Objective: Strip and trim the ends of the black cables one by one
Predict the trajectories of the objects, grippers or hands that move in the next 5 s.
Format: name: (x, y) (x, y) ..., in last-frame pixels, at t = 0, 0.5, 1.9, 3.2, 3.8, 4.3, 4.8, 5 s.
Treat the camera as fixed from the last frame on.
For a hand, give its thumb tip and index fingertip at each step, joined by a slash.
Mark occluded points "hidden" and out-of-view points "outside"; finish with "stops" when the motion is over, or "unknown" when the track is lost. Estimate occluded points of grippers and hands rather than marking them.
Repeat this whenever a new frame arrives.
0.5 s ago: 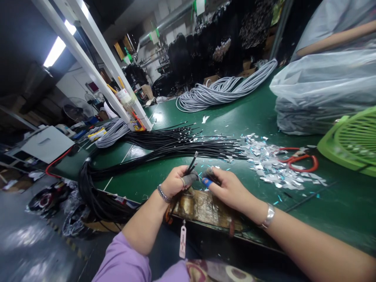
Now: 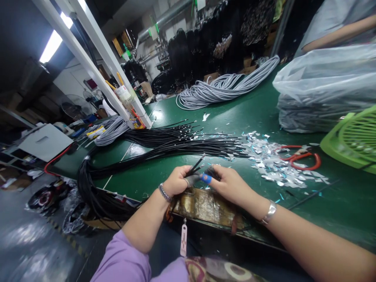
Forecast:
small snips with red strap: (214, 175) (213, 179) (213, 178) (214, 175) (216, 180) (229, 159) (214, 172) (214, 174)
left hand: (207, 179)/(198, 179) (206, 182)/(200, 181) (206, 179)/(197, 180) (201, 175)/(198, 176) (203, 184)/(199, 185) (201, 172)/(192, 174) (205, 176)/(196, 177) (205, 175)/(197, 176)
right hand: (200, 172)/(211, 180) (205, 181)/(210, 186) (198, 180)/(204, 177) (201, 173)/(207, 179) (199, 181)/(207, 187) (212, 159)/(218, 165) (200, 173)/(203, 177) (199, 175)/(205, 180)

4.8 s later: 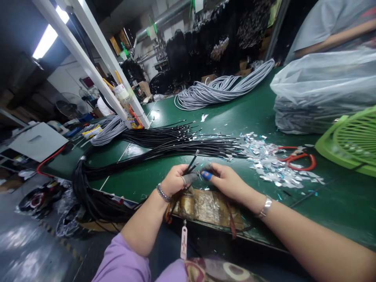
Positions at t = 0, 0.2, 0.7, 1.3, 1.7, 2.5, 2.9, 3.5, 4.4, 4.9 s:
small snips with red strap: (214, 172) (214, 175) (213, 175) (221, 167) (213, 177) (213, 175) (215, 173) (215, 168) (217, 168) (217, 178)
right hand: (200, 173)/(202, 178) (199, 175)/(205, 181) (200, 175)/(208, 181) (207, 167)/(209, 168) (205, 177)/(207, 180) (203, 174)/(208, 180) (210, 174)/(215, 179) (199, 171)/(200, 174) (200, 171)/(201, 168) (204, 178)/(202, 177)

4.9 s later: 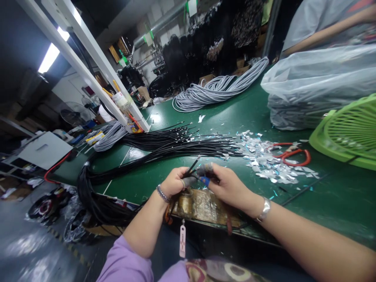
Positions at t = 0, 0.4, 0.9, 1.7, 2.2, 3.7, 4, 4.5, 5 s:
small snips with red strap: (213, 178) (215, 169) (211, 169) (211, 169) (211, 171) (212, 179) (210, 178) (211, 176) (212, 175)
left hand: (201, 181)/(195, 180) (199, 175)/(192, 177) (198, 174)/(194, 176) (198, 176)/(194, 178) (201, 180)/(194, 182) (198, 179)/(192, 181) (198, 176)/(194, 176) (200, 177)/(197, 178) (200, 182)/(196, 183)
right hand: (201, 178)/(199, 178) (201, 168)/(199, 167) (200, 173)/(198, 174) (195, 175)/(201, 175) (196, 177)/(202, 178) (201, 183)/(194, 171) (202, 180)/(194, 170) (201, 177)/(197, 173) (198, 178)/(196, 171)

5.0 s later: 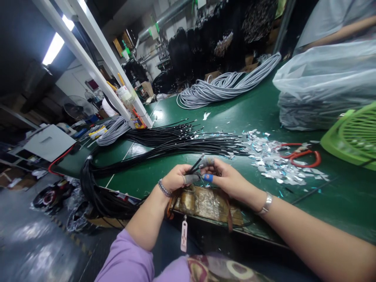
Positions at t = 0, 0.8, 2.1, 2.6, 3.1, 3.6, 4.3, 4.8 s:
small snips with red strap: (216, 172) (217, 173) (214, 176) (220, 167) (223, 177) outside (208, 255) (188, 230)
small bunch of black cables: (192, 170) (192, 172) (194, 173) (178, 168) (142, 269) outside (159, 269) (164, 247)
left hand: (203, 179)/(198, 180) (202, 184)/(203, 179) (205, 184)/(201, 183) (194, 173)/(188, 173) outside/(163, 273) outside (180, 280)/(177, 264) (182, 253)/(178, 245)
right hand: (202, 175)/(200, 168) (203, 175)/(196, 171) (207, 179)/(205, 178) (207, 167)/(206, 165) (210, 180)/(207, 179) outside (190, 258)/(204, 270) (185, 228)/(192, 236)

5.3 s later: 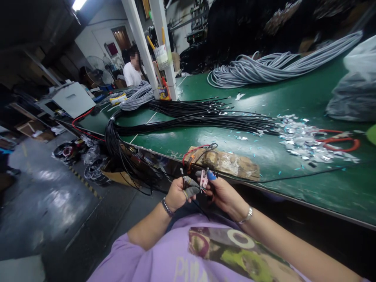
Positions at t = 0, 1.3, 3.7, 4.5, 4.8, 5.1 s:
small snips with red strap: (209, 179) (209, 178) (273, 137) (265, 133) (267, 133) (269, 132)
black cable: hidden hidden (242, 133) (236, 125) (238, 129) (244, 133)
left hand: (202, 189)/(194, 189) (205, 190)/(195, 189) (248, 137)/(246, 141) (253, 128)/(238, 133) (243, 135)/(239, 138) (245, 139)/(237, 142)
right hand: (206, 171)/(202, 181) (205, 171)/(199, 180) (257, 137)/(253, 139) (249, 131)/(244, 131) (251, 131)/(252, 137) (250, 133)/(257, 140)

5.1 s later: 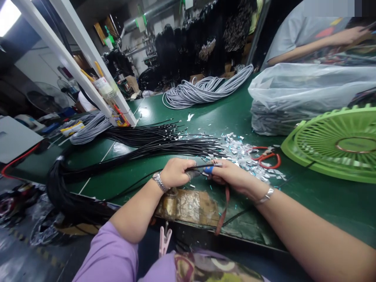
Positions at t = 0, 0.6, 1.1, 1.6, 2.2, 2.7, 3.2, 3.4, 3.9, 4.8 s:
small snips with red strap: (216, 166) (202, 182) (201, 170) (206, 165) (211, 164) (216, 160) (218, 159) (215, 160) (217, 160) (213, 161)
black cable: (196, 168) (187, 156) (181, 152) (182, 158) (185, 156) (191, 159) (185, 157) (186, 158) (189, 159) (196, 168)
left hand: (199, 173)/(192, 178) (201, 158)/(193, 162) (196, 153)/(188, 158) (195, 157)/(188, 161) (198, 158)/(190, 163) (198, 167)/(194, 164) (200, 158)/(191, 164) (203, 159)/(193, 166) (207, 164)/(196, 169) (202, 173)/(199, 175)
right hand: (200, 169)/(208, 173) (190, 178)/(198, 180) (200, 169)/(200, 175) (202, 165)/(195, 158) (200, 164)/(196, 164) (201, 161)/(201, 164) (202, 161)/(200, 160) (198, 161)/(198, 163) (199, 162)/(204, 165) (198, 164)/(207, 169)

